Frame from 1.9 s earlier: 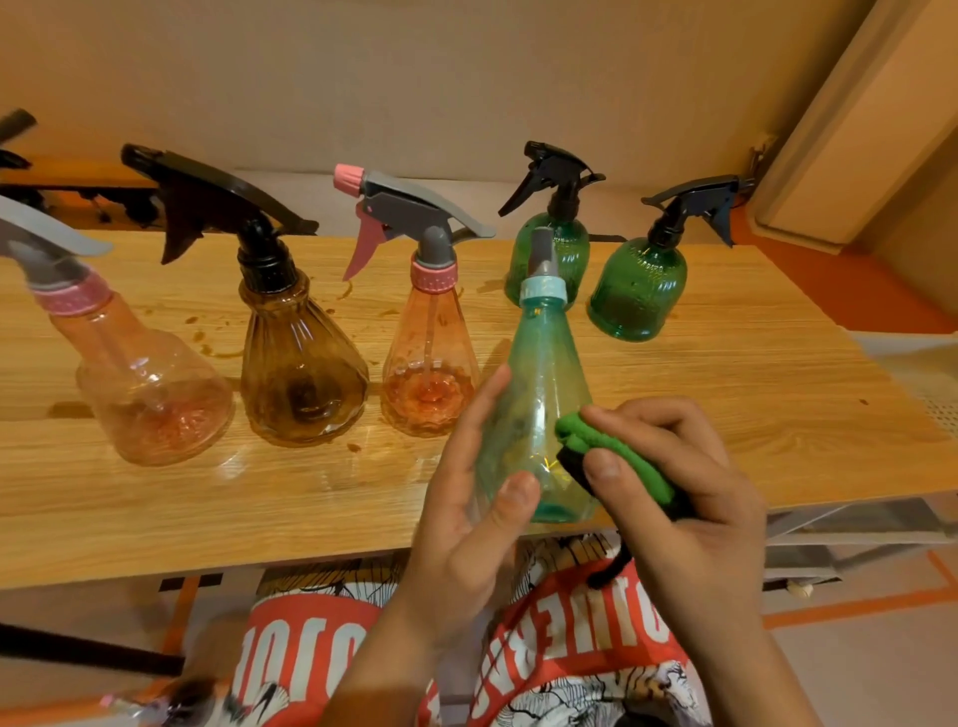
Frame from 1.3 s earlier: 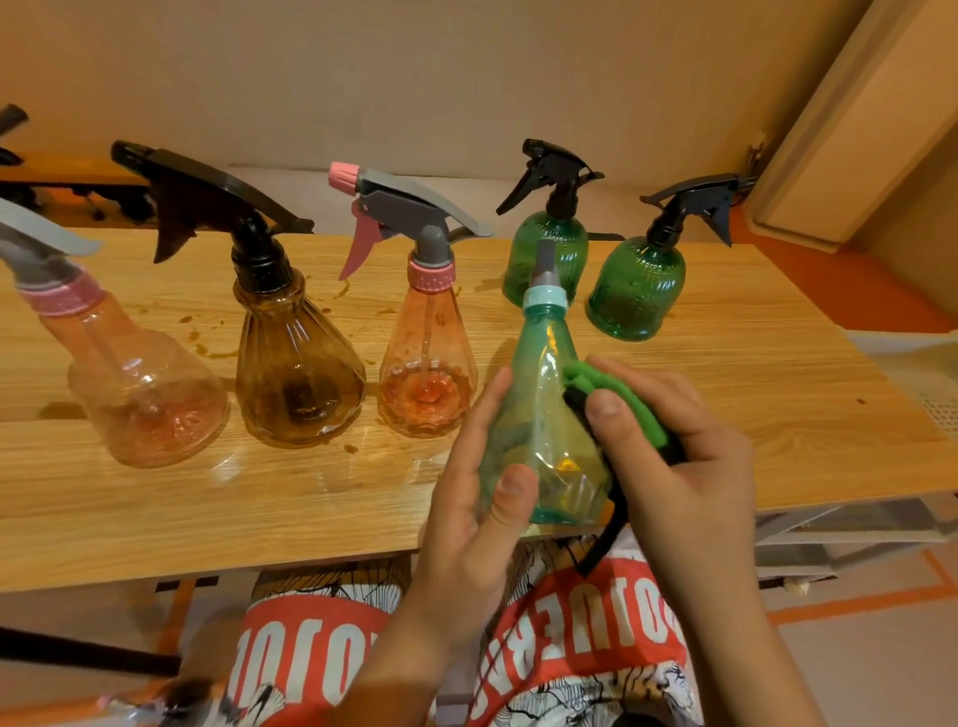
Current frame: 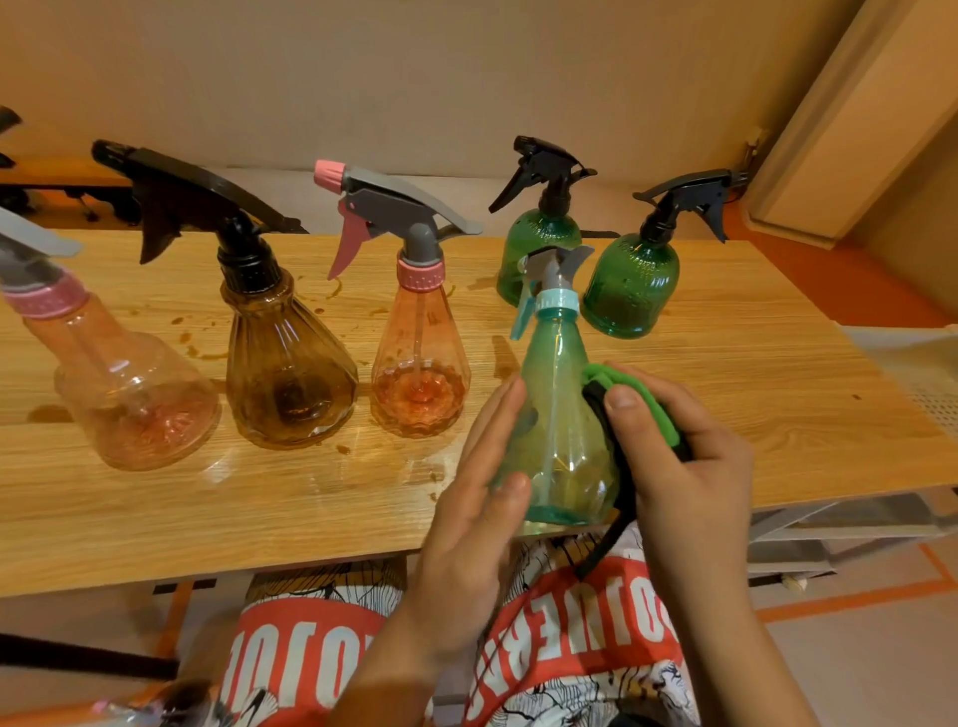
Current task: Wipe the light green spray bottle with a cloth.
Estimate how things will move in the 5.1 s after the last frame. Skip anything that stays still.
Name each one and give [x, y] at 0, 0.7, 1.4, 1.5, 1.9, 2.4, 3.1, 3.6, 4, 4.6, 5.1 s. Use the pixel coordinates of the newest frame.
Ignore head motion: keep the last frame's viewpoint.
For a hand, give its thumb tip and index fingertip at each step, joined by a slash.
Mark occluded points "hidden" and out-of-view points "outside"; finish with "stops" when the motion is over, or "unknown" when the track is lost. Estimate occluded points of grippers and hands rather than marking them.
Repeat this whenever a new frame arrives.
light green spray bottle: [557, 412] [561, 409] [564, 404] [560, 408] [537, 390] [572, 410] [583, 410] [561, 396] [551, 392] [535, 402] [545, 419]
green and black cloth: [641, 411] [648, 430] [651, 435] [650, 435] [605, 463] [647, 434] [662, 415] [638, 435] [629, 460] [618, 454] [641, 448]
left hand: [540, 467]/[527, 382] [562, 473]/[524, 378] [581, 491]/[532, 370] [568, 474]/[532, 370] [549, 468]/[528, 367] [581, 499]/[563, 389] [587, 484]/[551, 382] [580, 478]/[533, 368] [561, 463]/[524, 362] [523, 438]/[498, 344] [514, 428]/[512, 350]
right hand: [621, 399]/[603, 369] [624, 422]/[610, 386] [642, 425]/[631, 389] [640, 419]/[628, 386] [584, 452]/[575, 411] [624, 425]/[615, 390] [640, 405]/[631, 369] [618, 423]/[607, 383] [604, 446]/[597, 405] [592, 443]/[588, 397] [626, 433]/[617, 394]

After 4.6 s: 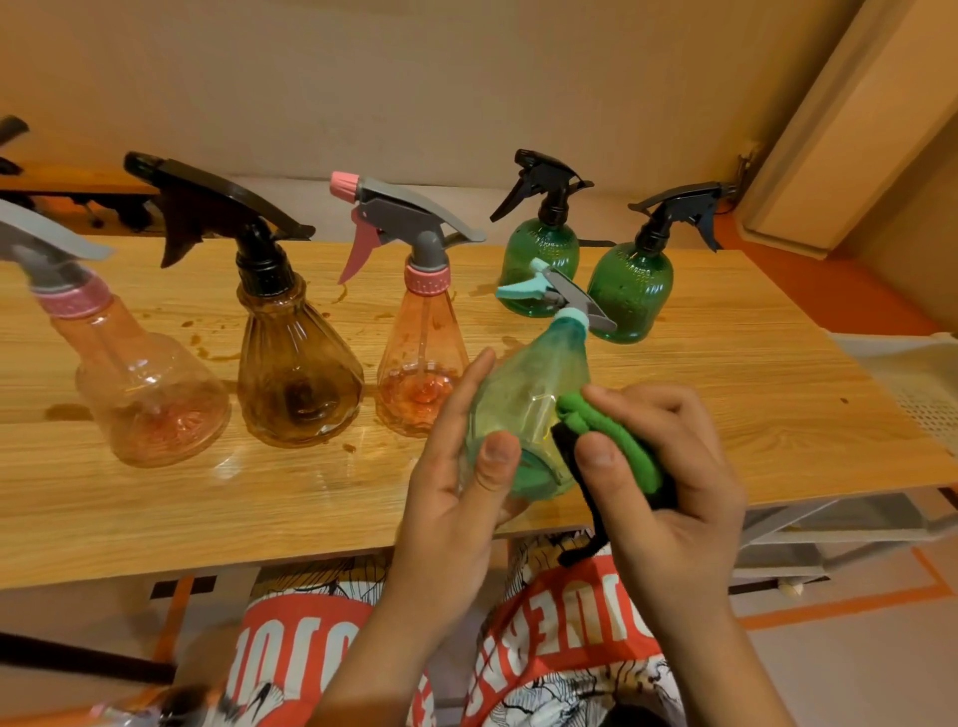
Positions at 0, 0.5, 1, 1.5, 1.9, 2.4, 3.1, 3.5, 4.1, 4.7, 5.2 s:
light green spray bottle: [536, 397] [545, 413] [562, 420] [579, 401] [611, 404] [615, 393] [638, 380] [651, 389] [652, 383] [626, 399] [597, 433]
green and black cloth: [614, 447] [636, 441] [666, 418] [678, 440] [716, 444] [719, 405] [769, 414] [780, 409] [718, 432] [749, 421] [679, 455]
left hand: [525, 430]/[501, 343] [516, 422]/[514, 349] [604, 492]/[520, 340] [632, 476]/[559, 326] [656, 486]/[628, 336] [660, 464]/[626, 308] [679, 459]/[645, 326] [680, 473]/[679, 323] [686, 462]/[694, 328] [652, 482]/[651, 343] [595, 419]/[588, 419]
right hand: [590, 437]/[586, 394] [621, 427]/[613, 391] [653, 407]/[648, 368] [652, 426]/[655, 380] [682, 435]/[704, 384] [681, 388]/[693, 334] [746, 390]/[751, 353] [743, 392]/[752, 357] [697, 422]/[684, 378] [742, 400]/[720, 372] [667, 413]/[637, 403]

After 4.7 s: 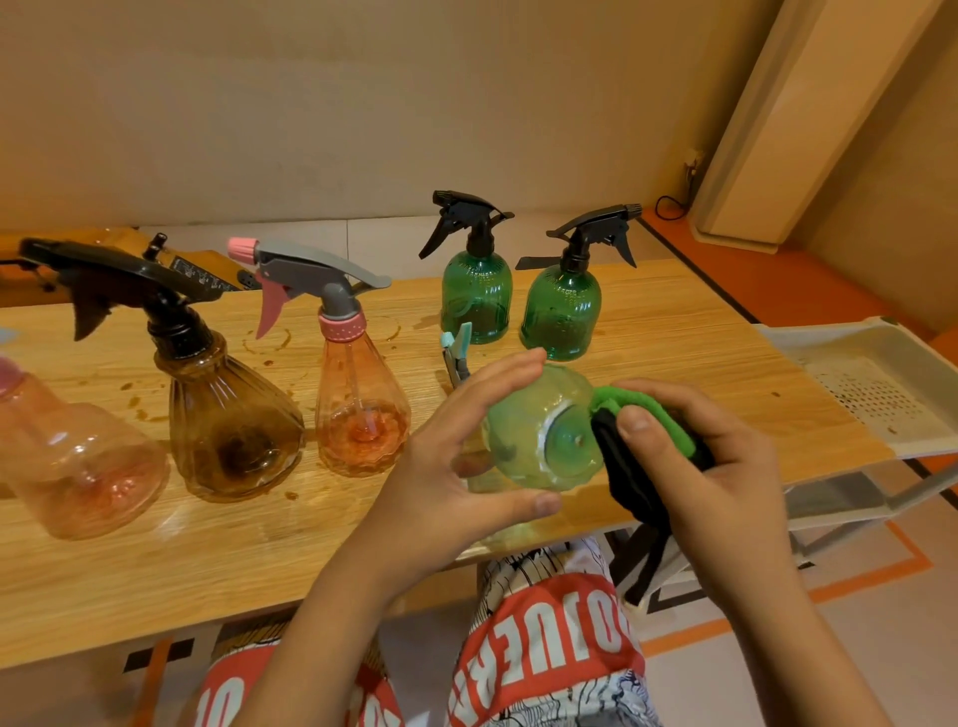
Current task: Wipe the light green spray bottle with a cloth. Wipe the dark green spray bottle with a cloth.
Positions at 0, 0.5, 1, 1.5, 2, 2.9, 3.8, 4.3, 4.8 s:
light green spray bottle: [539, 423] [522, 456] [522, 445] [523, 395] [500, 378] [493, 370] stops
green and black cloth: [641, 435] [599, 470] [588, 440] [580, 411] [548, 414] [567, 392] [651, 156] [589, 183] [584, 186]
dark green spray bottle: [476, 282] [476, 282] [476, 282] [476, 282] [476, 282] [476, 282] [476, 282] [476, 282] [476, 262]
left hand: [567, 500]/[550, 369] [509, 446]/[504, 445] [530, 483]/[504, 376] [537, 448]/[521, 335] [493, 422]/[494, 326] [481, 447]/[463, 356] [498, 61]/outside [460, 216]/[498, 168] [456, 183]/[493, 164]
right hand: [632, 415]/[613, 391] [582, 431]/[559, 423] [553, 436]/[545, 395] [544, 415]/[563, 362] [515, 419]/[535, 369] [533, 394]/[551, 350] [611, 150]/[612, 100] [557, 182]/[555, 144] [553, 187]/[551, 151]

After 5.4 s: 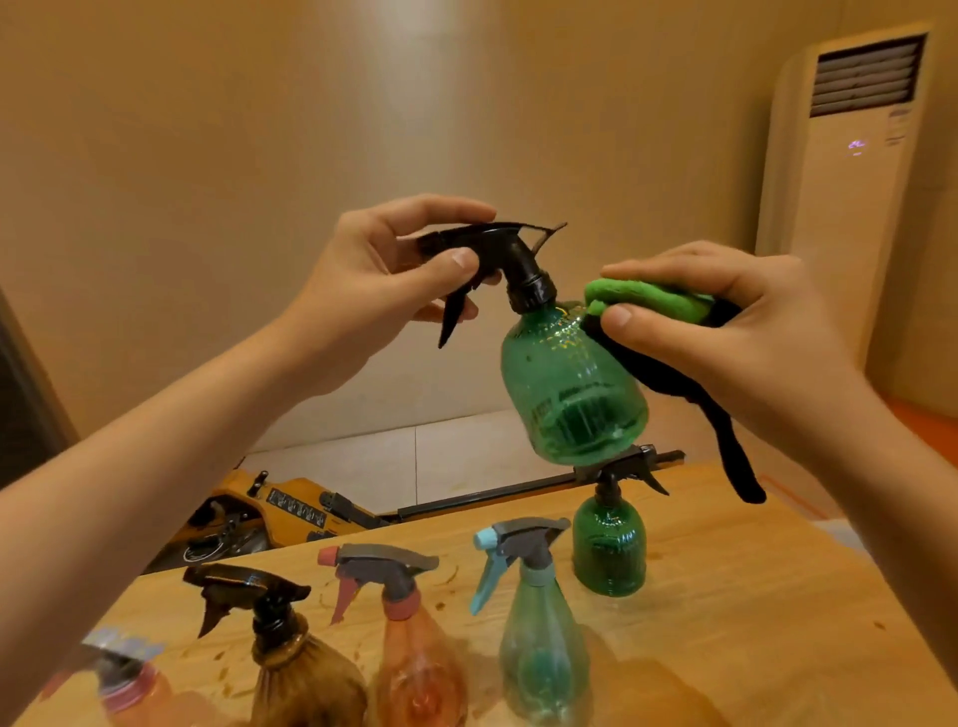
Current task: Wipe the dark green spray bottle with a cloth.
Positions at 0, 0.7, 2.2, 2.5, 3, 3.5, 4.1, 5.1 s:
green and black cloth: [656, 312] [603, 667] [592, 576] [607, 587] [585, 644] [502, 658] [477, 620] [495, 627]
dark green spray bottle: [563, 363] outside [534, 665] [536, 697] outside outside outside outside
left hand: [474, 263]/[486, 226] [474, 543]/[501, 512] outside/[488, 610] outside/[483, 627] outside/[466, 682] outside/[410, 700] outside/[394, 687] outside/[389, 690]
right hand: [615, 315]/[606, 277] [579, 588]/[549, 566] [592, 529]/[598, 501] [554, 594]/[595, 551] [552, 647]/[555, 594] [478, 674]/[467, 600] [455, 631]/[439, 575] [458, 637]/[454, 599]

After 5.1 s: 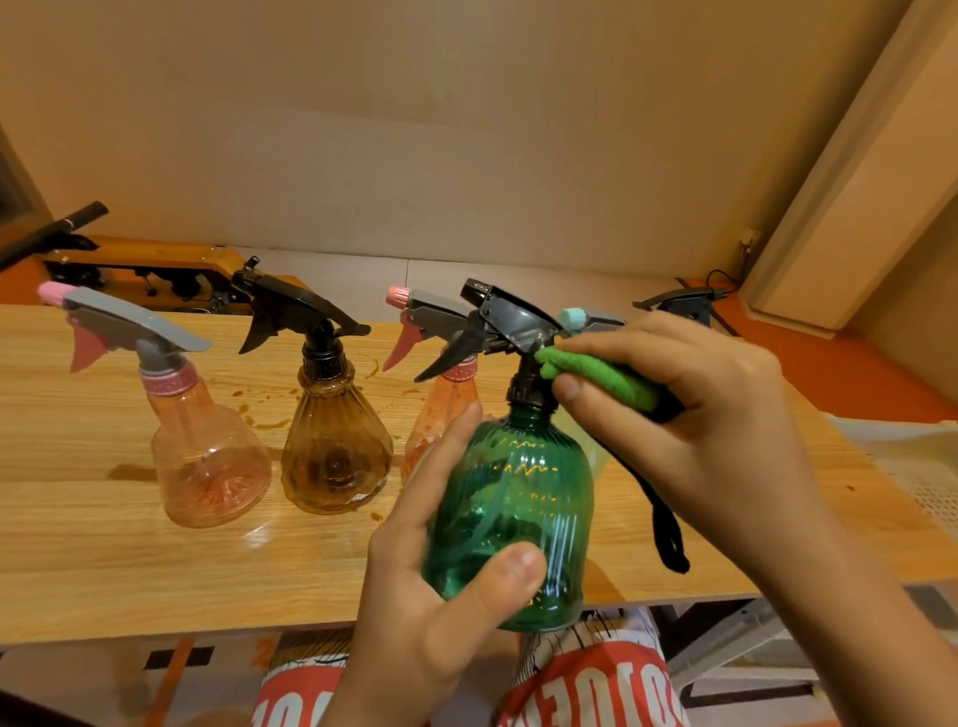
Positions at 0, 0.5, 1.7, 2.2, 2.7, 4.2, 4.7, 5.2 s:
green and black cloth: [606, 381] [622, 354] [563, 390] [584, 329] [566, 349] [607, 350] [599, 354] [588, 385]
dark green spray bottle: [516, 487] [522, 485] [496, 491] [515, 500] [506, 504] [524, 505] [518, 495] [499, 489]
left hand: [539, 565]/[494, 409] [538, 555]/[493, 403] [522, 553]/[482, 412] [542, 578]/[510, 425] [536, 587]/[495, 421] [549, 587]/[510, 422] [542, 572]/[498, 414] [520, 556]/[479, 416]
right hand: [566, 382]/[560, 350] [577, 355]/[577, 321] [526, 385]/[519, 353] [547, 315]/[552, 292] [533, 342]/[529, 308] [569, 351]/[570, 322] [566, 347]/[568, 318] [557, 377]/[556, 343]

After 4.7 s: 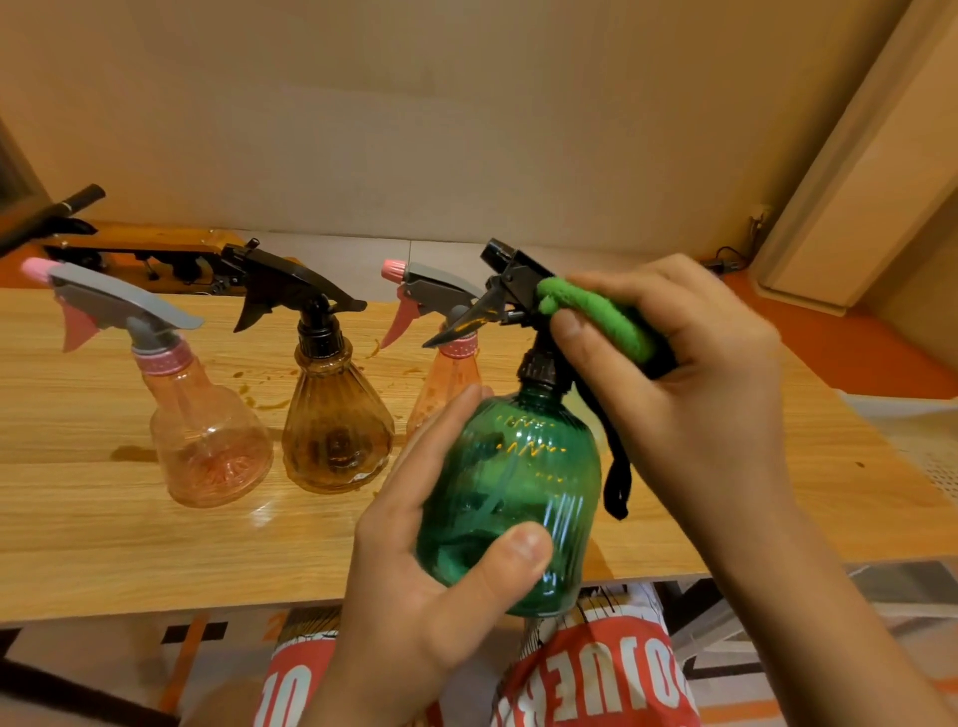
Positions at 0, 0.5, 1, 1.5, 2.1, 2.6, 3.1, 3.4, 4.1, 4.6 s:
green and black cloth: [603, 325] [592, 357] [627, 331] [568, 368] [554, 353] [651, 312] [667, 333] [647, 347] [665, 341] [626, 380]
dark green spray bottle: [518, 471] [499, 465] [496, 459] [495, 466] [526, 483] [567, 483] [579, 505] [554, 491] [541, 489] [530, 476]
left hand: [543, 548]/[497, 388] [520, 533]/[478, 390] [504, 525]/[460, 379] [536, 546]/[486, 389] [568, 573]/[510, 396] [538, 549]/[528, 408] [603, 579]/[558, 413] [585, 571]/[554, 412] [585, 568]/[542, 407] [576, 549]/[537, 407]
right hand: [569, 318]/[570, 289] [559, 350]/[559, 315] [581, 333]/[578, 294] [533, 363]/[526, 325] [523, 345]/[517, 303] [616, 295]/[624, 254] [634, 322]/[642, 279] [601, 349]/[605, 312] [635, 335]/[635, 289] [596, 374]/[584, 329]

